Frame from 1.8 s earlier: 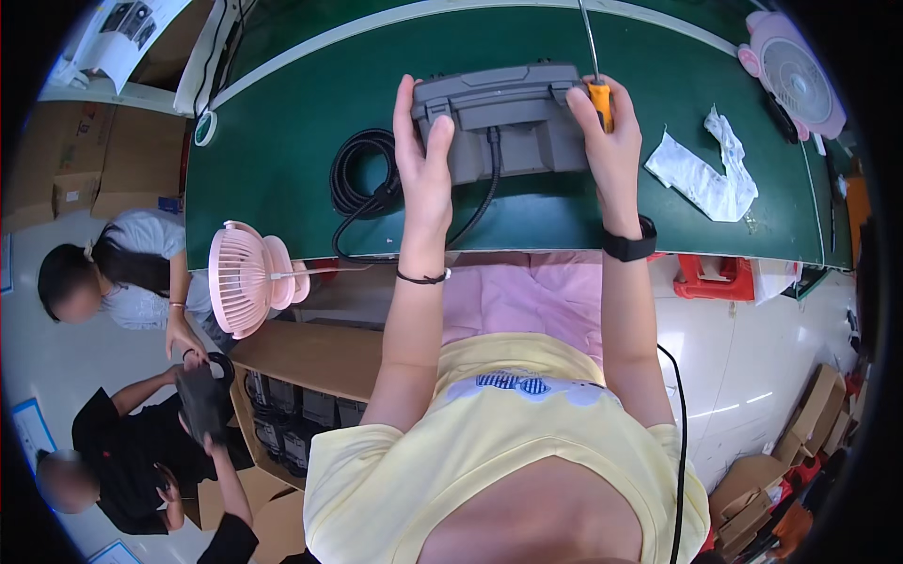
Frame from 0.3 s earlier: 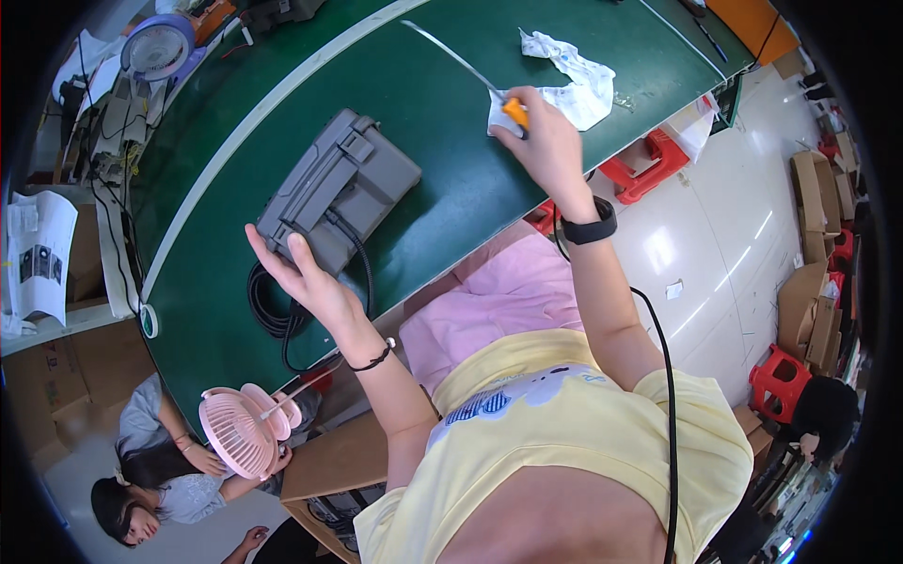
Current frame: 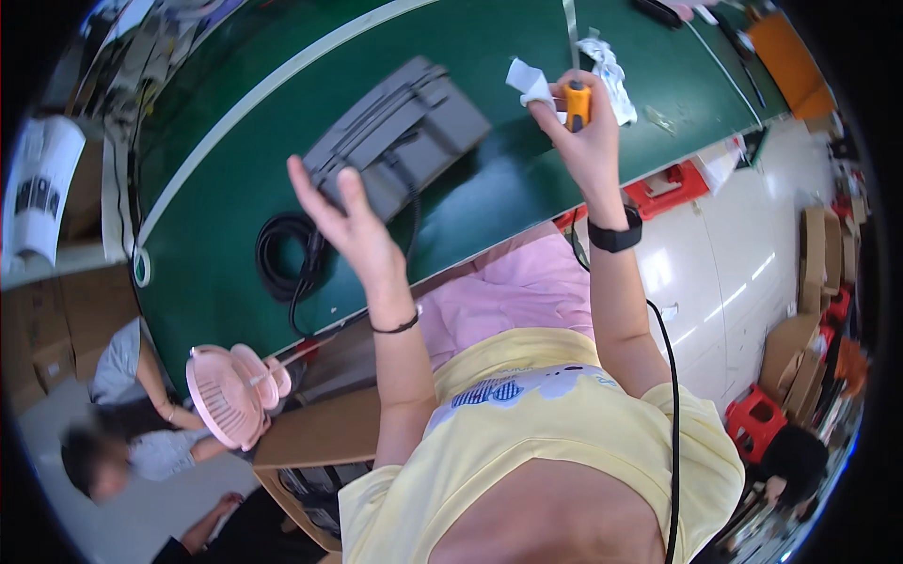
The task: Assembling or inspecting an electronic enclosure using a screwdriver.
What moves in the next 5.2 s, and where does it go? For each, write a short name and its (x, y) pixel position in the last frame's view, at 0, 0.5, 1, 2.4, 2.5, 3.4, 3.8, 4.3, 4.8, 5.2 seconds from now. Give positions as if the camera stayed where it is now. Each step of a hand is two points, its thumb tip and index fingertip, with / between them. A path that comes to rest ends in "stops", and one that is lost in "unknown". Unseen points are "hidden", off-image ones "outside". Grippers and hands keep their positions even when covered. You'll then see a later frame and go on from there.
orange-handled screwdriver: (577, 102) (430, 171) (488, 185) (464, 185) (470, 178) (477, 205) (444, 179) (461, 171) (475, 177) (476, 178)
white cloth rag: (586, 82) (453, 127) (460, 137) (483, 145) (498, 137) (509, 144) (501, 141) (517, 140) stops
left hand: (347, 170)/(297, 159) (348, 164)/(299, 156) (357, 170)/(303, 158) (369, 157)/(315, 148) (372, 158)/(313, 149) (376, 162)/(318, 149) (372, 157)/(308, 146) (371, 156)/(313, 143) (377, 160)/(313, 146) unknown
right hand: (530, 101)/(558, 79) (431, 180)/(410, 149) (484, 189)/(467, 160) (479, 188)/(440, 150) (482, 184)/(452, 147) (480, 210)/(468, 190) (452, 188)/(440, 164) (460, 185)/(447, 158) (473, 186)/(464, 167) (471, 182)/(466, 165)

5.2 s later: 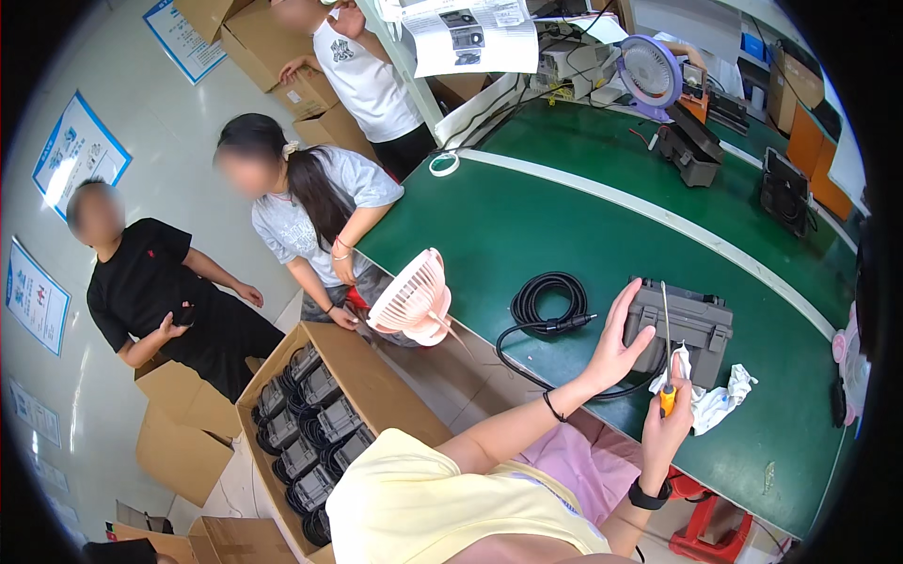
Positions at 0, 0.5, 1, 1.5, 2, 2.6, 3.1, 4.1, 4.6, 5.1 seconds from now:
orange-handled screwdriver: (667, 399) (668, 401) (668, 400) (656, 398) (715, 429) (698, 413) (709, 424) (717, 406) (720, 408) (728, 416)
white cloth rag: (711, 400) (712, 401) (714, 403) (708, 399) (711, 397) (716, 400) (705, 395) (688, 405) (696, 398) (698, 400)
right hand: (662, 398)/(673, 387) (661, 400)/(671, 389) (660, 398)/(670, 385) (648, 395)/(660, 386) (701, 421)/(705, 424) (685, 385)/(687, 401) (695, 391)/(698, 414) (700, 379)/(705, 400) (703, 376)/(708, 400) (715, 384)/(719, 408)

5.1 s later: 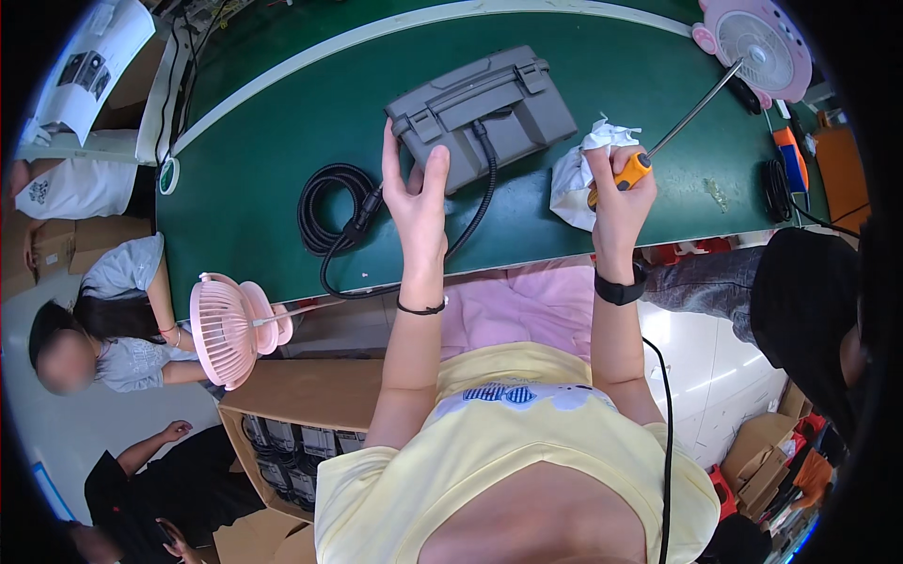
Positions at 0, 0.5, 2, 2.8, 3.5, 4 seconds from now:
gray plastic enclosure with hinged lid: (481, 118) (490, 141) (512, 172) stops
orange-handled screwdriver: (632, 171) (698, 155) (607, 203) (473, 255) (466, 260) (583, 226)
white cloth rag: (581, 175) (629, 158) (646, 134) stops
coiled black cable: (339, 209) (339, 209) (333, 216) (394, 237) (390, 236) (393, 228)
left hand: (443, 148)/(390, 121) (484, 201)/(398, 141) (330, 235)/(318, 223) (418, 266)/(405, 247) (424, 275)/(424, 257) (429, 243)/(404, 230)
right hand: (588, 147)/(614, 167) (668, 127)/(676, 138) (548, 214)/(582, 215) (445, 263)/(457, 248) (451, 269)/(455, 252) (522, 224)/(552, 208)

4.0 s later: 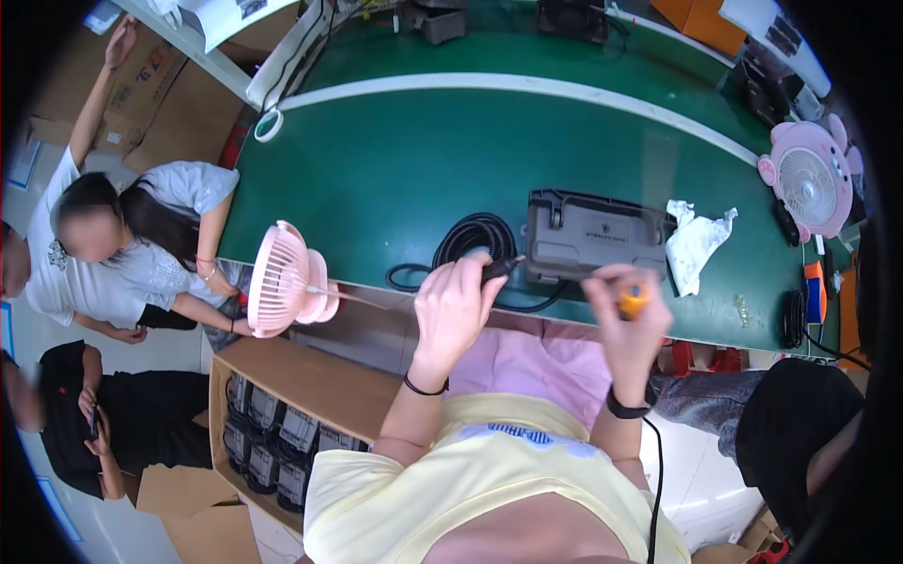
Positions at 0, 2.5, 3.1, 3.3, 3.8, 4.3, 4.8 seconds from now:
orange-handled screwdriver: (632, 298) hidden (648, 242) (647, 235) (629, 272) (652, 262) (645, 271)
coiled black cable: (476, 251) (194, 255) stops
gray plastic enclosure with hinged lid: (432, 20) (432, 20) (389, 21) (411, 30) (513, 113) (580, 217) (577, 231)
left hand: (499, 276)/(484, 256) (442, 79)/(432, 53) (395, 42)/(383, 37) (408, 45)/(395, 43) (522, 182)/(511, 170) (527, 238)/(547, 232) (579, 208)/(576, 168)

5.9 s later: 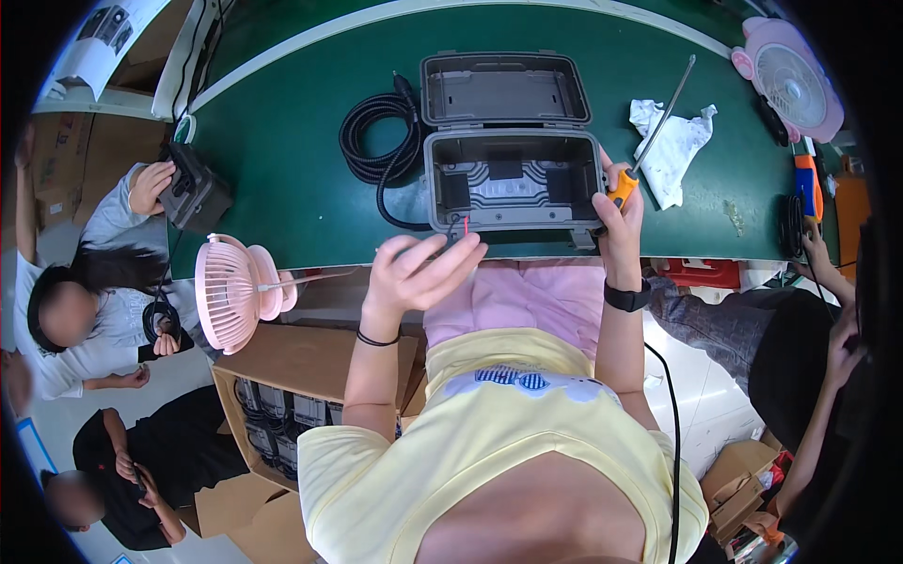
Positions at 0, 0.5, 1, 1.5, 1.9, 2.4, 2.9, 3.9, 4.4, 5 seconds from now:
orange-handled screwdriver: (624, 186) (623, 189) (624, 189) (623, 189) (638, 164) (645, 137) (657, 149) (649, 130) (671, 158) (646, 157)
gray plastic enclosure with hinged lid: (511, 158) (512, 160) (514, 159) (512, 161) (514, 174) (524, 171) (527, 178) (522, 165) (514, 162) (505, 163)
red wire with white fuse holder: (457, 237) (379, 186) (454, 175) (491, 197) (488, 213) (474, 202) (473, 218) (465, 214) (465, 214) hidden
left hand: (463, 246)/(484, 248) (409, 216)/(352, 146) (463, 186)/(472, 163) (518, 229)/(521, 177) (493, 254)/(511, 230) (492, 259)/(526, 251) (482, 257)/(466, 228) (493, 243)/(405, 189) (486, 201)/(414, 177) (482, 194)/(440, 167)
right hand: (594, 192)/(612, 184) (593, 195)/(610, 187) (592, 198)/(612, 186) (591, 199)/(611, 187) (612, 151)/(623, 158) (604, 125)/(630, 127) (611, 135)/(646, 142) (612, 114)/(632, 120) (624, 135)/(649, 147) (596, 141)/(623, 149)

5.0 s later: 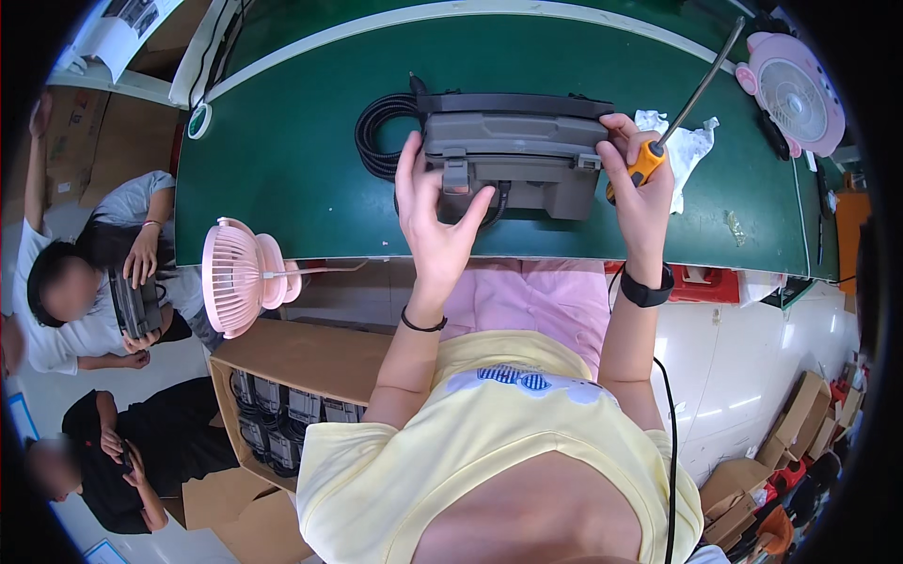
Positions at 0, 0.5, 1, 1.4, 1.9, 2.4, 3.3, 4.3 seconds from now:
orange-handled screwdriver: (646, 161) (644, 166) (630, 193) (632, 197) (610, 169) (581, 172) (589, 153) (587, 217)
gray plastic enclosure with hinged lid: (514, 155) (510, 152) (509, 149) (508, 147) (504, 143) (504, 131) (512, 126) (491, 99)
left hand: (489, 193)/(450, 164) (483, 182)/(448, 162) (485, 182)/(449, 165) (485, 184)/(448, 167) (484, 175)/(450, 141) (469, 153)/(452, 129) (528, 136)/(528, 66) (454, 109)/(421, 71)
right hand: (599, 145)/(625, 154) (602, 144)/(626, 160) (587, 174)/(610, 188) (587, 175)/(611, 188) (579, 155)/(601, 144) (580, 173)/(585, 145) (572, 154)/(581, 117) (582, 215)/(580, 184)

